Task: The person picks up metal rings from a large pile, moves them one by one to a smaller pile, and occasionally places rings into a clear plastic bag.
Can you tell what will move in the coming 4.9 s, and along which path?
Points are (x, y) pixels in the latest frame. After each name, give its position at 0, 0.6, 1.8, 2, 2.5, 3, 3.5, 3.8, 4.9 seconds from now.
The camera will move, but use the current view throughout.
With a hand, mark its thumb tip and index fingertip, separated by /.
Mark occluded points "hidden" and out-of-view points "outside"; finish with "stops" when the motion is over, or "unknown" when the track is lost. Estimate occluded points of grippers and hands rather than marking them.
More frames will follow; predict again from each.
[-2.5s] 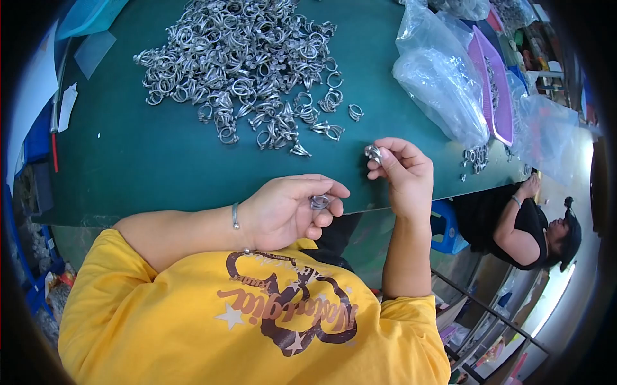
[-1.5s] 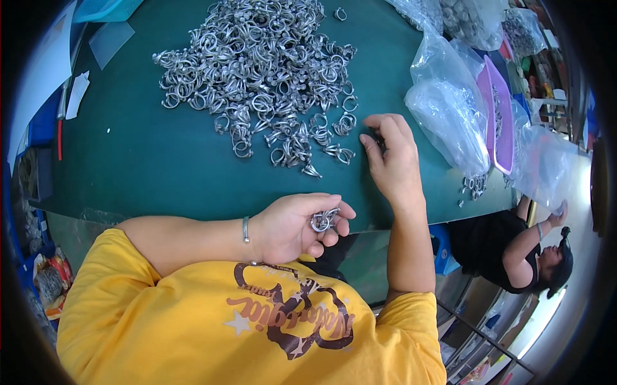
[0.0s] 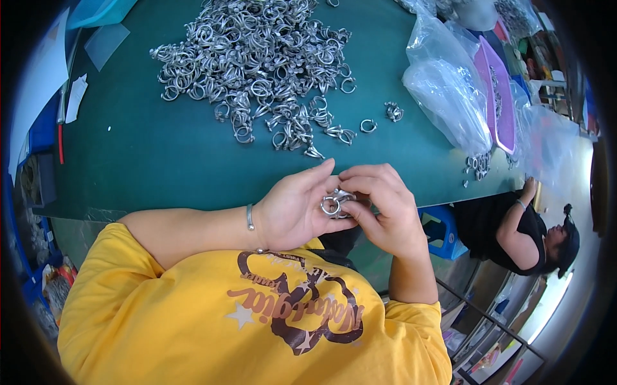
handful of metal rings: (336, 203) (346, 206) (320, 208) (319, 205) (318, 202) (320, 203) (321, 205) (323, 205) (331, 204)
small cluster of metal rings: (393, 112) (393, 112) (393, 112) (393, 112) (393, 112) (400, 123) (388, 139) (385, 145) hidden
left hand: (329, 159)/(365, 181) (334, 165)/(367, 182) (329, 176)/(354, 191) (329, 175)/(349, 192) (326, 164)/(350, 184) (328, 172)/(349, 191) (333, 173)/(351, 192) (332, 174)/(352, 193) (332, 171)/(354, 187)
right hand: (351, 196)/(349, 184) (386, 200)/(385, 191) (376, 134)/(377, 121) (360, 115)/(366, 100) (356, 170)/(361, 163) (408, 121)/(405, 117) (361, 142)/(367, 126) (367, 142)/(368, 140) (335, 126)/(336, 115)

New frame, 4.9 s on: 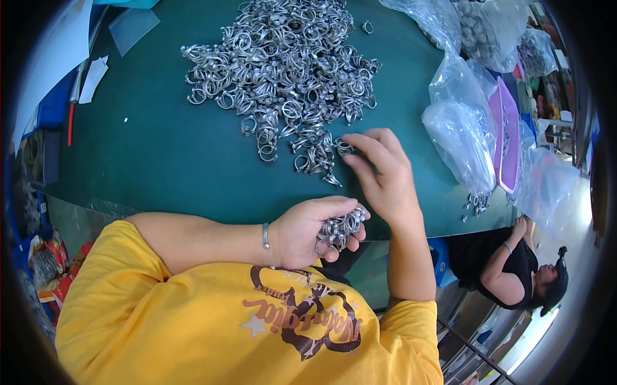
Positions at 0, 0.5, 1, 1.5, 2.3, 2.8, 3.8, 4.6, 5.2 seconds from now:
clear plastic bag: (459, 133) (459, 133) (459, 133) (459, 133) (459, 133) (459, 133) (459, 133) (457, 122) (485, 120)
handful of metal rings: (340, 229) (339, 238) (337, 241) (336, 237) (336, 238) (336, 239) (341, 235) (413, 181) hidden
small cluster of metal rings: (316, 159) (315, 158) (377, 173) (384, 170) (390, 169) (395, 167) (366, 166) hidden hidden
left hand: (346, 198)/(364, 215) (353, 209)/(364, 226) (354, 219)/(362, 227) (351, 215)/(362, 225) unknown
right hand: (354, 155)/(357, 145) (330, 169)/(334, 141) (401, 169)/(403, 167) (401, 175)/(404, 168) (393, 178)/(404, 162) (395, 173)/(390, 165) (344, 158)/(356, 158) (484, 149)/(495, 135) (455, 157)/(474, 139)

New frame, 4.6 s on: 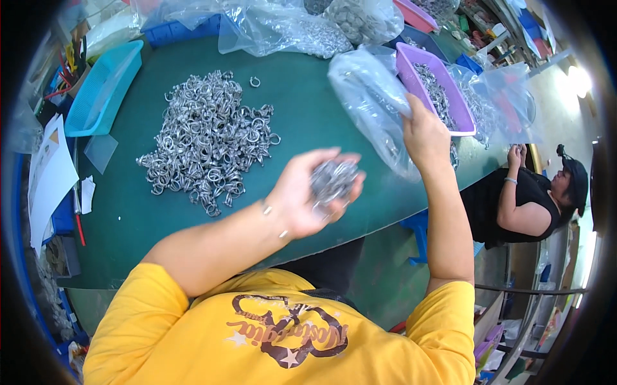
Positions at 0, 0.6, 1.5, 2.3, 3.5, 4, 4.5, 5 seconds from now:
clear plastic bag: (374, 108) (383, 90) stops
small cluster of metal rings: hidden hidden (294, 173) (294, 173) (294, 173) (294, 173) (318, 177) (355, 188)
left hand: (333, 149)/(353, 156) (318, 78)/(317, 71) (272, 193)/(280, 179) (309, 248)/(316, 250) (300, 237)/(315, 238) (297, 224)/(318, 235) (301, 231)/(315, 240) (299, 231)/(314, 240)
right hand: (406, 115)/(407, 96) (350, 142)/(348, 118) (340, 201)/(340, 188) (300, 215)/(304, 205) (347, 199)/(343, 191) (323, 240)/(315, 235) (345, 183)/(345, 179) (370, 180)/(367, 183)

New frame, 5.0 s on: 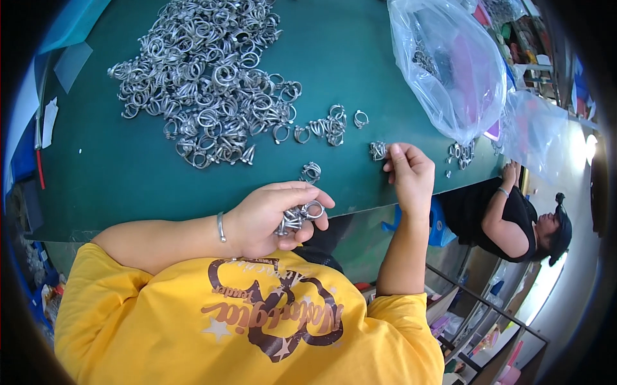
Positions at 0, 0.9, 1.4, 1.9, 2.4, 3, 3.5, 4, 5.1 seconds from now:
small cluster of metal rings: (379, 150) (380, 153) (375, 143) (352, 145) (359, 144) (360, 144) (365, 147) (358, 145) (343, 160)
right hand: (394, 146)/(389, 147) (387, 150)/(387, 146) (364, 135)/(367, 129) (328, 150)/(347, 136) (356, 146)/(365, 136) (365, 141)/(363, 135) (352, 142)/(363, 137) (349, 142)/(356, 134) (324, 162)/(341, 142)

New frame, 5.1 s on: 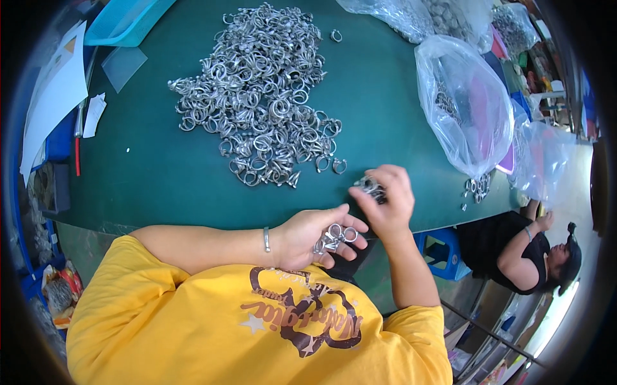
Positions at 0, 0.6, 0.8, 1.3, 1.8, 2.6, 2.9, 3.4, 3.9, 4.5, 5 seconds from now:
handful of metal rings: (334, 239) (332, 247) (332, 246) (329, 245) (330, 245) (330, 245) (331, 246) (333, 248) (337, 246) (328, 220) hidden
small cluster of metal rings: hidden (314, 154) (354, 149) (392, 174) (388, 180) (389, 174) (393, 170) (369, 173) (353, 150) (383, 153) hidden
left hand: (344, 205)/(363, 230) (351, 222)/(361, 239) (348, 219)/(360, 237) (343, 218)/(357, 236) (343, 215)/(359, 233) (344, 216)/(360, 236) (345, 216)/(361, 237) (348, 218)/(362, 236) (351, 217)/(364, 235) (341, 184)/(358, 200) (439, 45)/(438, 55)
right hand: (354, 191)/(370, 175) (324, 166)/(325, 147) (361, 159)/(369, 147) (414, 175)/(416, 167) (383, 185)/(383, 168) (376, 170)/(385, 167) (382, 168)/(392, 158) (357, 170)/(363, 156) (337, 149)/(342, 121) (376, 145)/(388, 139) (455, 131)/(456, 124)

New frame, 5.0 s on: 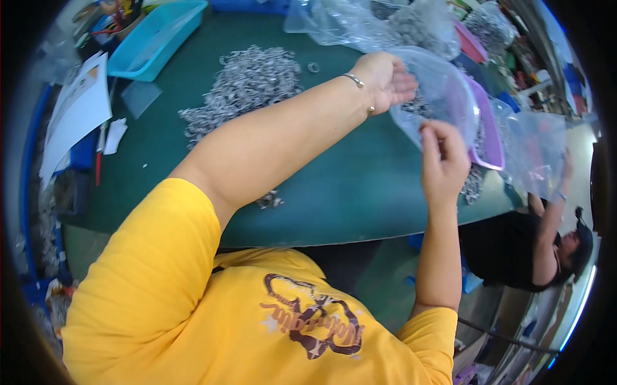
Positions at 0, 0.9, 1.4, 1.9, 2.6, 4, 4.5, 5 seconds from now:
handful of metal rings: hidden (345, 180) (361, 184) (383, 192) (359, 190) (332, 178) (326, 173) (348, 177)
left hand: (398, 58)/(402, 68) (280, 172)/(292, 163) (330, 237)/(336, 239) (328, 236)/(334, 240) (327, 236)/(335, 239) (331, 234)/(340, 236) (332, 234)/(340, 237) (316, 198)/(344, 219)
right hand: (421, 130)/(421, 124) (366, 203)/(363, 199) (366, 193)/(366, 187) (389, 188)/(381, 180) (349, 190)/(352, 177) (324, 180)/(329, 165) (327, 177)/(324, 159) (334, 178)/(337, 167)

